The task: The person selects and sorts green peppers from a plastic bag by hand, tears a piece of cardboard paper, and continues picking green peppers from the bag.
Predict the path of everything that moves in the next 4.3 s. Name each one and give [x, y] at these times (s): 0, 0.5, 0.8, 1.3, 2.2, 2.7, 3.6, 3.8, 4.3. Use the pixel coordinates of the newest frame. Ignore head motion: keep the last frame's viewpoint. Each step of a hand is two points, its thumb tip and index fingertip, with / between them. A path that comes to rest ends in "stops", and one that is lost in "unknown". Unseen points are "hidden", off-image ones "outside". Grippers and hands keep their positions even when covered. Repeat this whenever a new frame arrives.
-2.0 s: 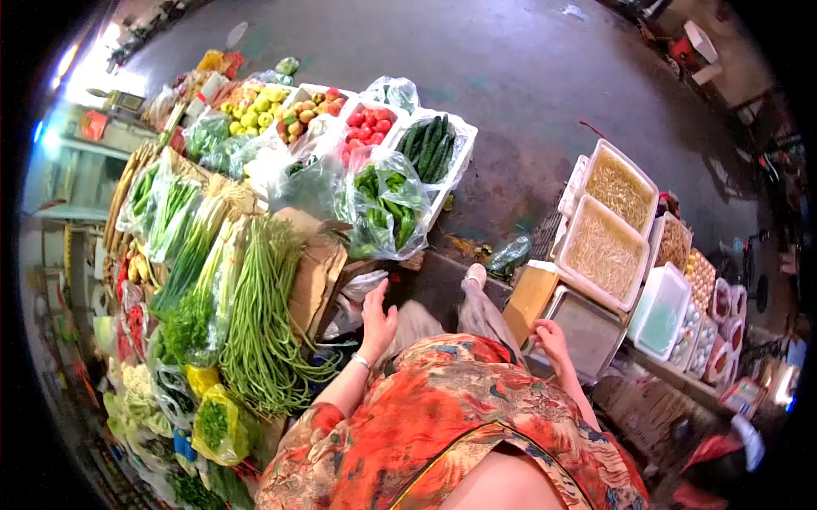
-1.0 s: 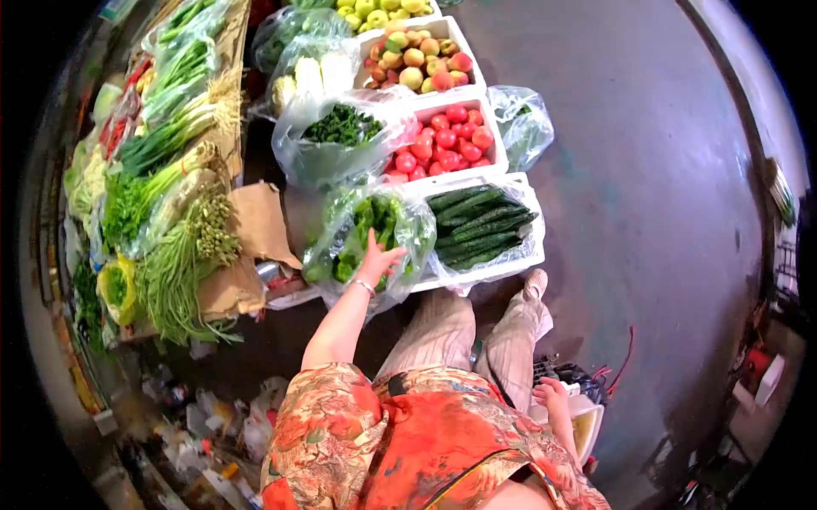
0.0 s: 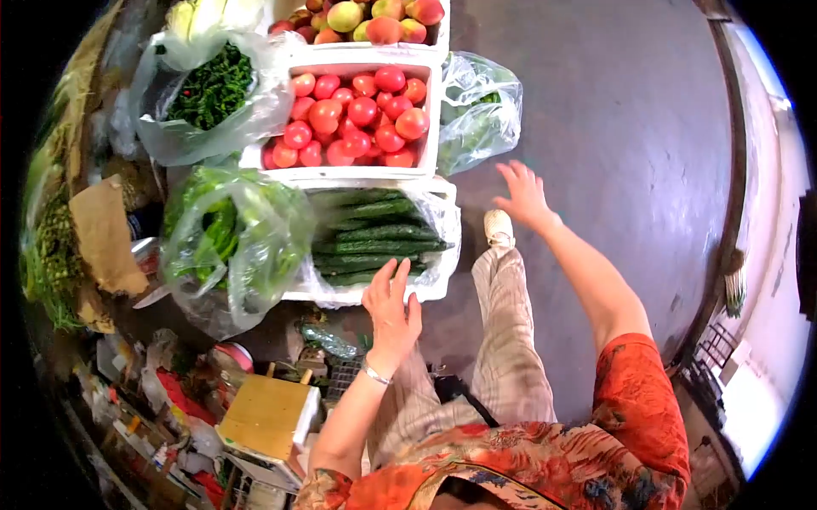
clear plastic bag of green peppers: [477, 112] [477, 112] [485, 124] [497, 158] [481, 159] [482, 148] stops
bunch of green peppers: hidden hidden hidden hidden hidden [480, 191] [477, 209] [473, 216] [464, 206]
left hand: [412, 299]/[406, 263] [503, 201]/[500, 172] [497, 187]/[510, 157] [500, 243]/[504, 233] [471, 242]/[476, 230] [492, 216]/[476, 198] [487, 220]/[475, 194] [491, 230]/[474, 201] [478, 213]/[460, 192]
right hand: [499, 203]/[501, 168] [485, 158]/[485, 157] [511, 196]/[510, 196] [523, 214]/[525, 218] [489, 144]/[494, 125] [482, 180]/[482, 179] [495, 189]/[490, 179] [491, 188]/[489, 187] [500, 192]/[499, 196]

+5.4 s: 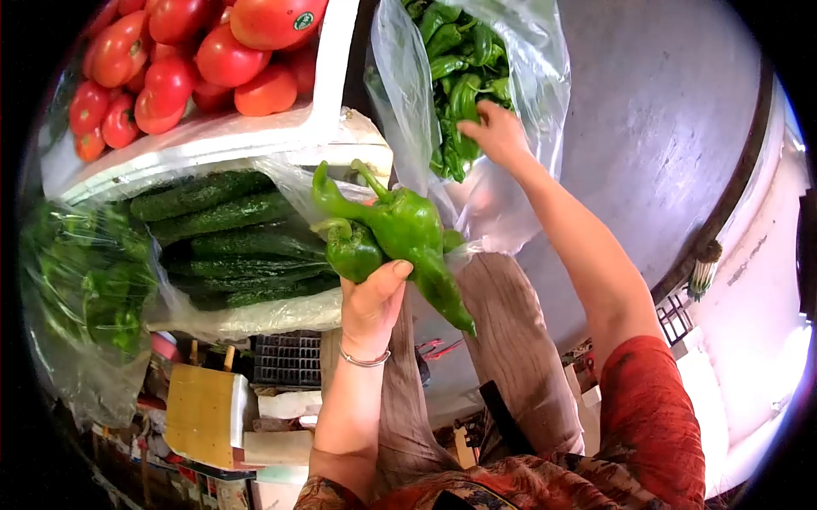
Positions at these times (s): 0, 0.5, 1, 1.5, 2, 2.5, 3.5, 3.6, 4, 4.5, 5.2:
bunch of green peppers: [389, 236] [396, 225] [263, 466] outside hidden [127, 459] hidden hidden hidden hidden hidden
left hand: [399, 262]/[393, 211] [417, 268]/[388, 194] [330, 508]/[192, 361] unknown
right hand: [461, 127]/[475, 113] [502, 206]/[492, 148] [354, 498]/[218, 492] outside/[180, 497] unknown

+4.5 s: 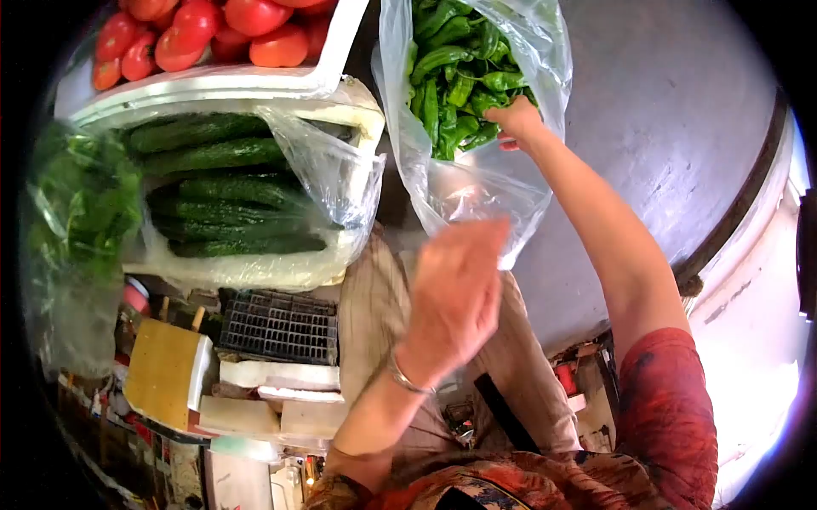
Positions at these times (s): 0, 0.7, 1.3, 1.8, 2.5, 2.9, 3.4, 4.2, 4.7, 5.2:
bunch of green peppers: hidden [494, 120] [436, 207] [453, 224] [440, 222] [451, 224] [451, 228] [440, 212] [343, 411] hidden
left hand: [486, 258]/[499, 227] [489, 234]/[492, 201] [456, 201]/[454, 192] [470, 212]/[457, 174] [467, 232]/[456, 186] [480, 249]/[446, 160] [478, 265]/[455, 179] [446, 270]/[415, 160] [378, 503]/[246, 332] [98, 423]/[68, 406]
right hand: [482, 113]/[503, 107] [512, 125]/[514, 132] [499, 147]/[493, 141] [493, 131]/[492, 135] [450, 130]/[468, 118] [477, 201]/[478, 155] [519, 108]/[536, 102] [465, 264]/[465, 152] [348, 424]/[332, 277] unknown

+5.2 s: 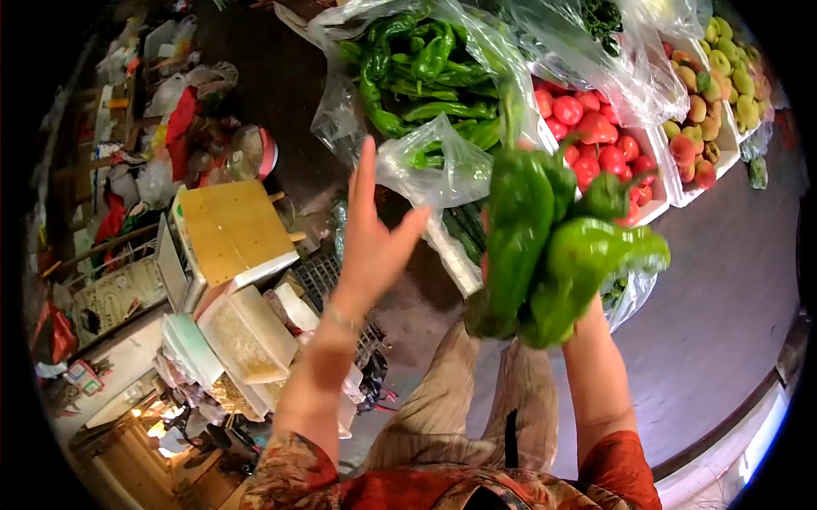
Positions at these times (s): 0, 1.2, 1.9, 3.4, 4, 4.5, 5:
clear plastic bag of green peppers: [628, 291] [628, 291] [628, 291] [617, 278] stops
large clear plastic bag of green peppers: [428, 92] [430, 119] [457, 124] stops
bunch of long green peppers: hidden hidden hidden [617, 264] [598, 302] stops
left hand: [425, 214]/[374, 144] [463, 217]/[457, 185] [623, 321]/[636, 311] [592, 305]/[590, 276] [607, 310]/[604, 299] [604, 313]/[602, 311] [604, 312]/[600, 303]
right hand: [553, 219]/[524, 179] [605, 308]/[601, 298] [626, 285]/[639, 281] [609, 279]/[616, 271] [609, 318]/[610, 310] [611, 280]/[614, 280] [620, 292]/[622, 282]

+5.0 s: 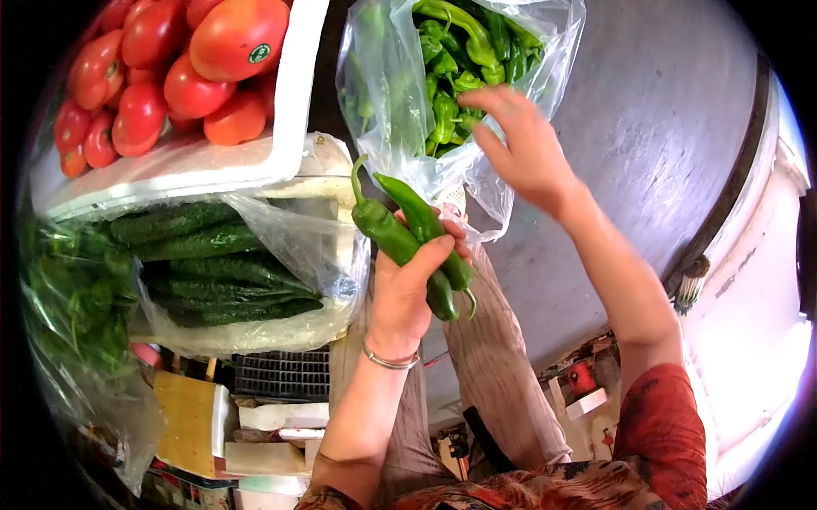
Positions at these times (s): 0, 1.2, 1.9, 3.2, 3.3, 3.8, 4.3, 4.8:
bunch of long green peppers: [416, 245] [436, 252] [433, 245] [437, 261] [434, 261] [445, 249] [445, 278] [430, 307]
left hand: [454, 245]/[442, 213] [475, 258]/[460, 222] [451, 261]/[452, 211] [464, 324]/[470, 235] [459, 324]/[468, 235] [459, 318]/[435, 193] [422, 307]/[436, 235] [401, 329]/[436, 246]
right hand: [479, 132]/[465, 108] [446, 133]/[441, 107] [509, 296]/[487, 258] [462, 43]/[471, 14] [455, 41]/[468, 22] [489, 190]/[462, 180] [488, 216]/[440, 175] [506, 314]/[429, 193]

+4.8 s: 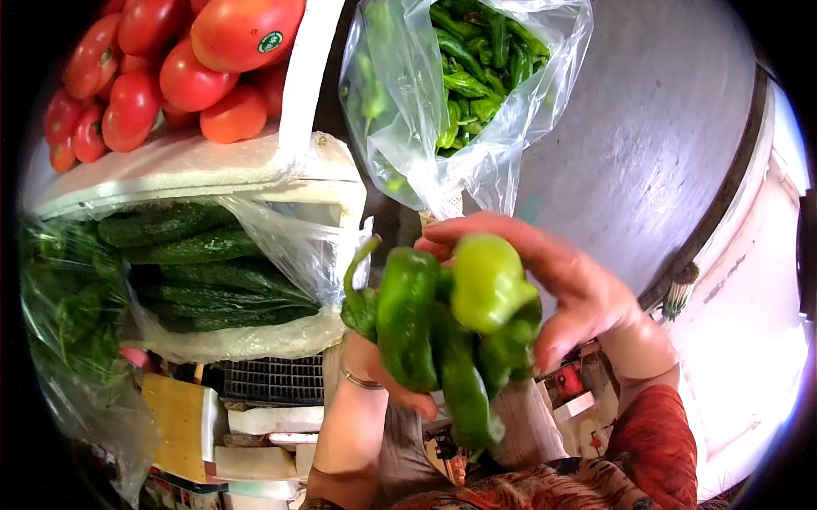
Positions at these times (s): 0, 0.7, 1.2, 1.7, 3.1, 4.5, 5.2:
bunch of long green peppers: [449, 325] [507, 345] [511, 341] [513, 337] [485, 320] hidden hidden
left hand: [417, 346]/[449, 259] [445, 381]/[524, 298] [475, 423]/[532, 288] [481, 423]/[529, 290] [456, 415]/[488, 291] unknown
right hand: [539, 337]/[451, 206] [505, 74]/[540, 68] [514, 101]/[537, 96] [502, 137]/[514, 112] [488, 97]/[491, 69] unknown

